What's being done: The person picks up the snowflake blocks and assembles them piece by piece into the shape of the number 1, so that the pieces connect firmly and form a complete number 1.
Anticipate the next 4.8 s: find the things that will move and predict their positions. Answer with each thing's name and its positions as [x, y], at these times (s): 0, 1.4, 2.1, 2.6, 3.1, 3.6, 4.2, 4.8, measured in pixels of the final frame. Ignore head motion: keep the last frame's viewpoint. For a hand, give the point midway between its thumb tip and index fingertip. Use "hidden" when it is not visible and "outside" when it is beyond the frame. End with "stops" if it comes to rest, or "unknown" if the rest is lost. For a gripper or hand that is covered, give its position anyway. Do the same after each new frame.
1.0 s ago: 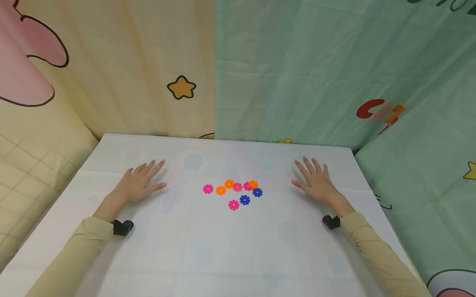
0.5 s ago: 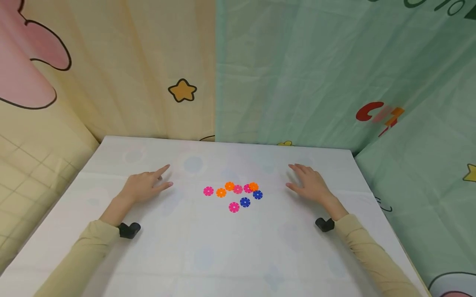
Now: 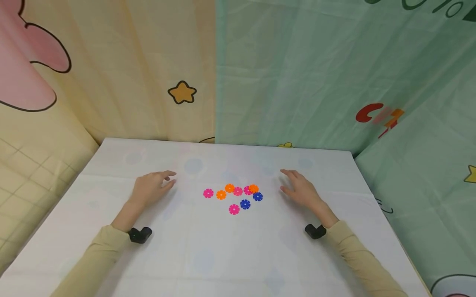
pink snowflake block: [208, 193] [208, 193] [209, 192] [209, 192] [210, 192] [217, 183] [229, 176] [234, 179]
blue snowflake block: [258, 196] [258, 196] [258, 196] [259, 196] [258, 194] [255, 187] [248, 173] [243, 173]
left hand: [172, 178] [205, 188] [206, 193] [205, 193] [207, 191] [214, 182] [225, 174] [231, 177]
right hand: [280, 179] [259, 191] [258, 196] [260, 197] [258, 194] [255, 185] [249, 171] [244, 171]

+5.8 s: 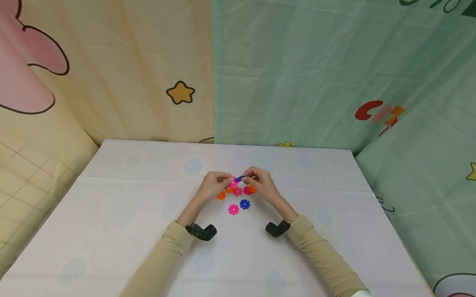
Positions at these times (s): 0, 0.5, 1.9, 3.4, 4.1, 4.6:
blue snowflake block: [239, 179] [238, 180] [233, 178] [229, 179] [231, 179] [233, 177]
orange snowflake block: [253, 189] [253, 189] [253, 189] [254, 187] [251, 177] [248, 173]
right hand: [241, 179] [239, 180] [242, 177] [252, 188] [250, 175] [247, 170]

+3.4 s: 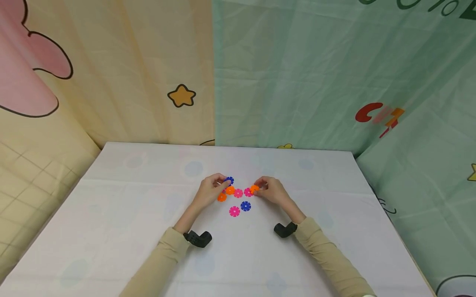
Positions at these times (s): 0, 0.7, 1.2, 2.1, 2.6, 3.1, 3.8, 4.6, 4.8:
orange snowflake block: [254, 189] [251, 179] [248, 174] [243, 176] [243, 177] [242, 177] [240, 177] stops
right hand: [253, 189] [251, 177] [248, 171] [242, 172] [241, 175] stops

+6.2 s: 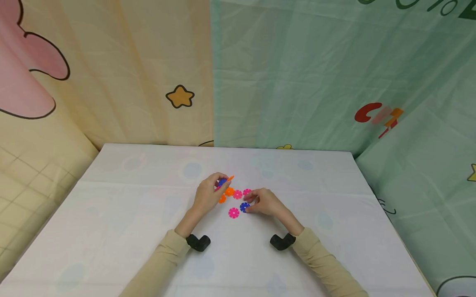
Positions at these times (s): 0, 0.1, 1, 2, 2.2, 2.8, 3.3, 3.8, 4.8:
blue snowflake block: [245, 207] [245, 207] [248, 191] [241, 172] [240, 174] [239, 173] [240, 174] [239, 175] [239, 178]
right hand: [243, 207] [243, 207] [247, 190] [240, 171] stops

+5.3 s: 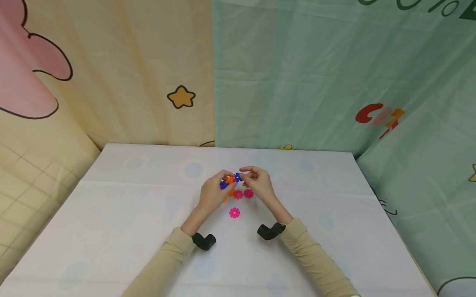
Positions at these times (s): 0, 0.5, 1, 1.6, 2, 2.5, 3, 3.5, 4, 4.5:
pink snowflake block: [234, 213] [234, 213] [234, 213] [234, 213] [234, 213] [235, 211] [240, 201] [242, 187] [242, 178] [240, 177]
right hand: [239, 173] [240, 179] [238, 192] [232, 207] [231, 213] [233, 211] [238, 199] [241, 186] [241, 177] [239, 175]

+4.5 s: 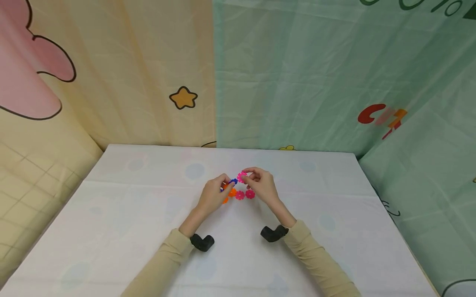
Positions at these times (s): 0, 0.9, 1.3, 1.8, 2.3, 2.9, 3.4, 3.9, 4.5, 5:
pink snowflake block: [242, 177] [240, 178] [240, 179] [240, 180] [240, 180] [240, 180] [236, 178] [234, 178] stops
right hand: [240, 175] [238, 176] [238, 177] [238, 176] [241, 175] [241, 175] [244, 176] [249, 181] [250, 190] [247, 193]

